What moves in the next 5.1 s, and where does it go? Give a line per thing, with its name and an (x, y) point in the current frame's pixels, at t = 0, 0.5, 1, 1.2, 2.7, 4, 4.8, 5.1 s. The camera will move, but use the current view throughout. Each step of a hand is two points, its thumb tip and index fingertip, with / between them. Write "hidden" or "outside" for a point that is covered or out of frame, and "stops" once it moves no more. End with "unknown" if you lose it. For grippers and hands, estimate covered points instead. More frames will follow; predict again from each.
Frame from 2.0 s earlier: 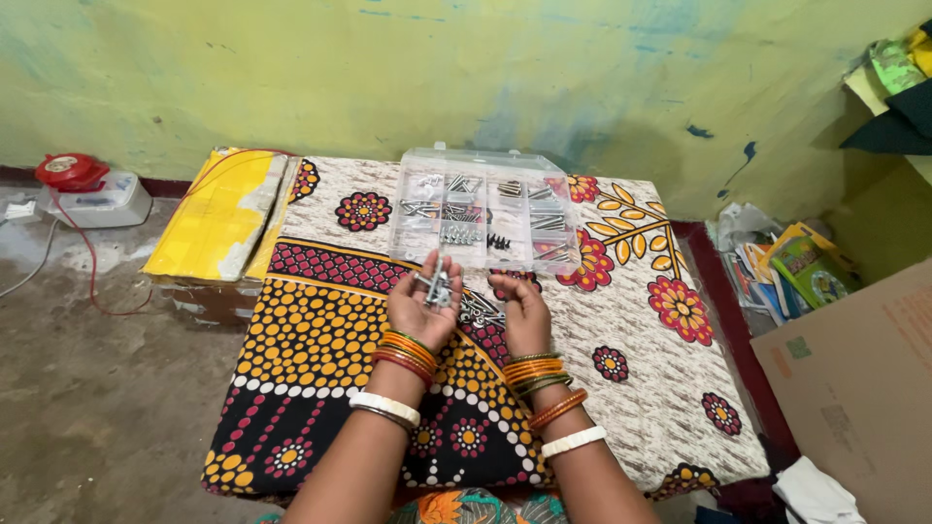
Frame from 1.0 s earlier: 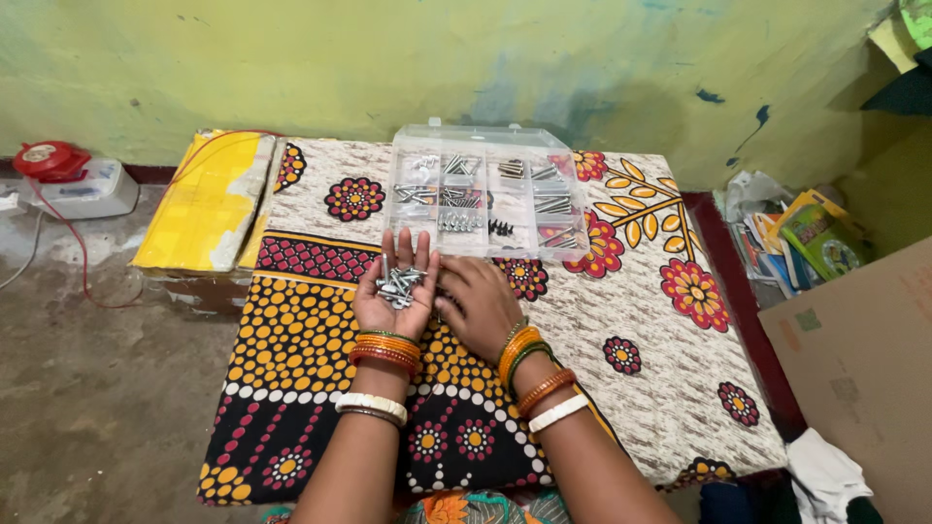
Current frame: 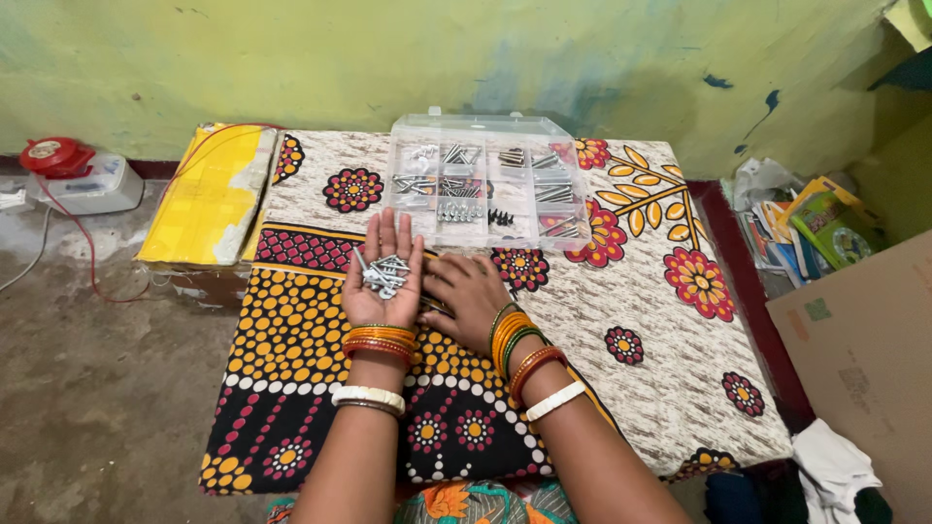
handful of silver screws and bolts: (384, 275) (394, 277) (427, 287) (431, 286) (435, 282) (440, 283) (424, 274) (424, 275)
silver screw: hidden hidden hidden hidden (482, 274) (420, 192) hidden hidden
left hand: (353, 249)/(373, 214) (364, 244)/(399, 217) (410, 246)/(459, 240) (420, 258)/(461, 251) (426, 250)/(455, 236) (422, 254)/(454, 240) (409, 245)/(435, 228) (408, 245)/(437, 230)
right hand: (425, 319)/(424, 278) (444, 286)/(445, 278) (444, 291)/(446, 272) (437, 301)/(440, 274) (473, 274)/(472, 260) (444, 207)/(430, 195) (435, 273)/(438, 259) (436, 272)/(440, 263)

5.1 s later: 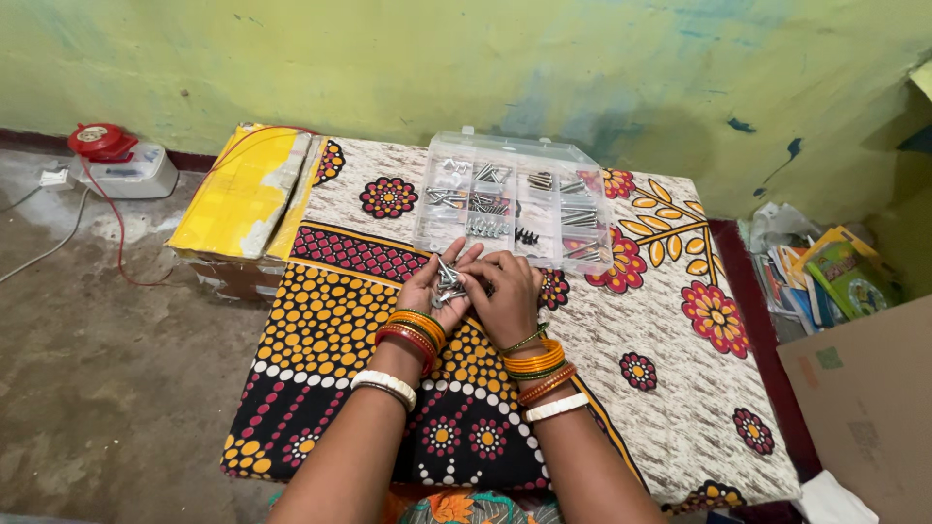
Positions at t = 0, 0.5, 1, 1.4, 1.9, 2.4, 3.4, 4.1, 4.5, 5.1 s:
small silver screw: hidden (474, 260) (487, 253) (488, 260) (491, 252) (487, 211) hidden hidden hidden hidden
right hand: (461, 279)/(465, 271) (485, 265)/(486, 260) (497, 265)/(495, 253) (496, 266)/(494, 255) (492, 268)/(493, 248) (492, 216)/(496, 207) (486, 268)/(480, 263) (458, 287)/(467, 277) (474, 272)/(478, 264) (477, 273)/(479, 263)

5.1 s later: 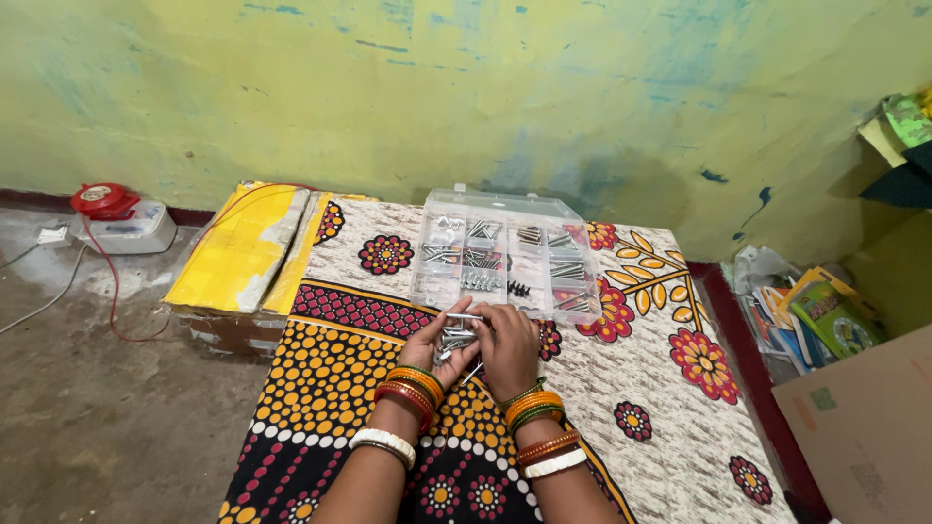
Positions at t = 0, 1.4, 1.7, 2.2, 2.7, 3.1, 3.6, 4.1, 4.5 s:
handful of silver screws and bolts: (456, 341) (480, 343) (479, 343) (478, 340) (463, 331) (458, 339) (460, 335) stops
long silver bolt: (463, 316) (558, 241) hidden hidden hidden hidden hidden hidden hidden
long silver bolt: hidden hidden hidden hidden hidden hidden hidden (501, 309) (527, 302)
left hand: (443, 310)/(468, 299) (471, 311)/(507, 308) (470, 310)/(505, 308) (465, 306)/(503, 306) (448, 303)/(480, 286) (454, 304)/(486, 289) stops
right hand: (475, 321)/(476, 312) (572, 238)/(574, 235) (580, 240)/(578, 234) (520, 313)/(519, 304) (481, 335)/(479, 318) (467, 344)/(465, 327) (474, 339)/(475, 328) (503, 320)/(513, 304) (540, 298)/(543, 287)

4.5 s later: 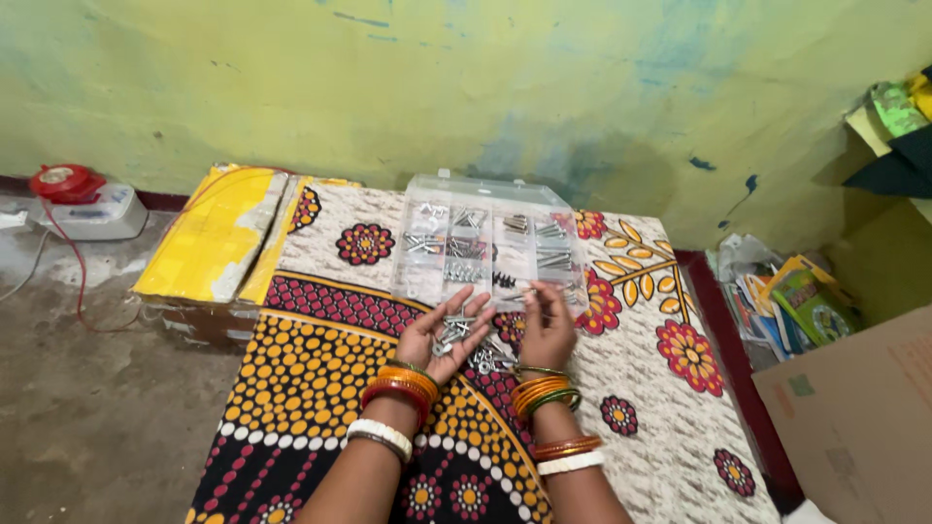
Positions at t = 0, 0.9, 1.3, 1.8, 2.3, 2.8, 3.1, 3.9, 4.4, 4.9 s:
long silver bolt: (515, 297) (547, 226) hidden hidden hidden hidden hidden hidden hidden hidden
long silver bolt: hidden hidden hidden hidden hidden hidden hidden (494, 305) (497, 310) (506, 221)
left hand: (444, 303)/(472, 287) (447, 307)/(474, 292) (445, 306)/(473, 291) (442, 304)/(475, 292) (440, 300)/(477, 289) (442, 302)/(482, 300) stops
right hand: (529, 293)/(532, 282) (556, 217)/(562, 221) (566, 223)/(566, 217) (502, 304)/(500, 293) (469, 331)/(469, 319) (464, 333)/(467, 321) (468, 329)/(470, 320) (504, 314)/(509, 297) (503, 313)/(507, 305) (507, 229)/(515, 222)

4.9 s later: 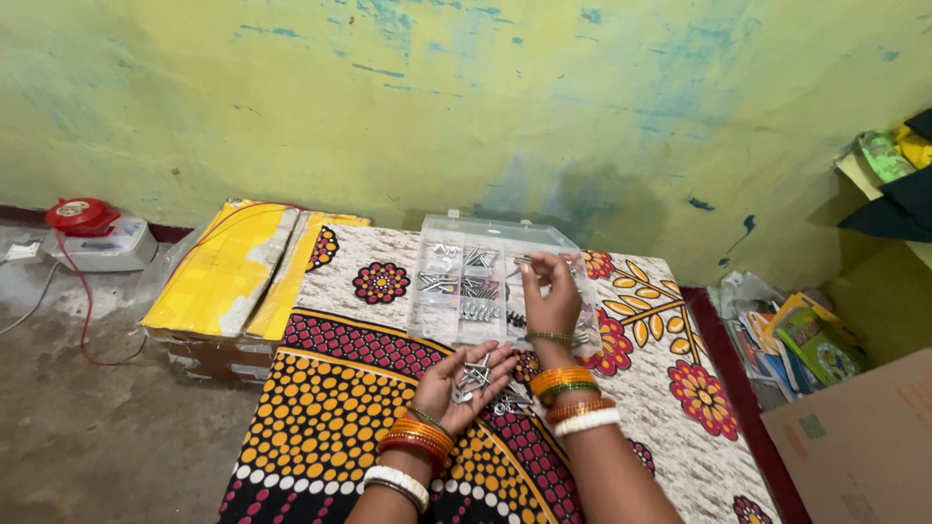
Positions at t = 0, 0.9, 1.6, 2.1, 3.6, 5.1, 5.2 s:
right hand: (525, 268)/(533, 262) (509, 305)/(507, 295) (477, 375)/(478, 362) (480, 373)/(486, 366) (492, 331)/(492, 322) (494, 368)/(498, 352) (489, 371)/(497, 351)

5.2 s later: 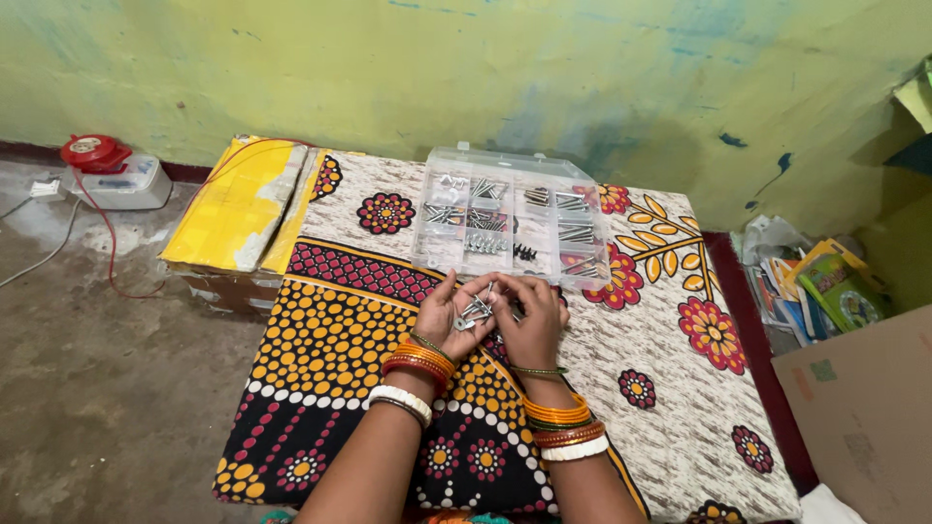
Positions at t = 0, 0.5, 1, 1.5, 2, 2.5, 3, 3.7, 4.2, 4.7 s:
small silver screw: hidden hidden hidden (503, 291) (503, 286) (495, 252) (472, 219) hidden hidden hidden
right hand: (491, 297)/(500, 279) (486, 302)/(497, 283) (486, 301)/(493, 295) (504, 293)/(508, 286) (505, 291)/(511, 286) (497, 256)/(502, 249) (474, 224)/(474, 216) (495, 303)/(498, 296) (483, 313)/(491, 303) (492, 305)/(496, 301)

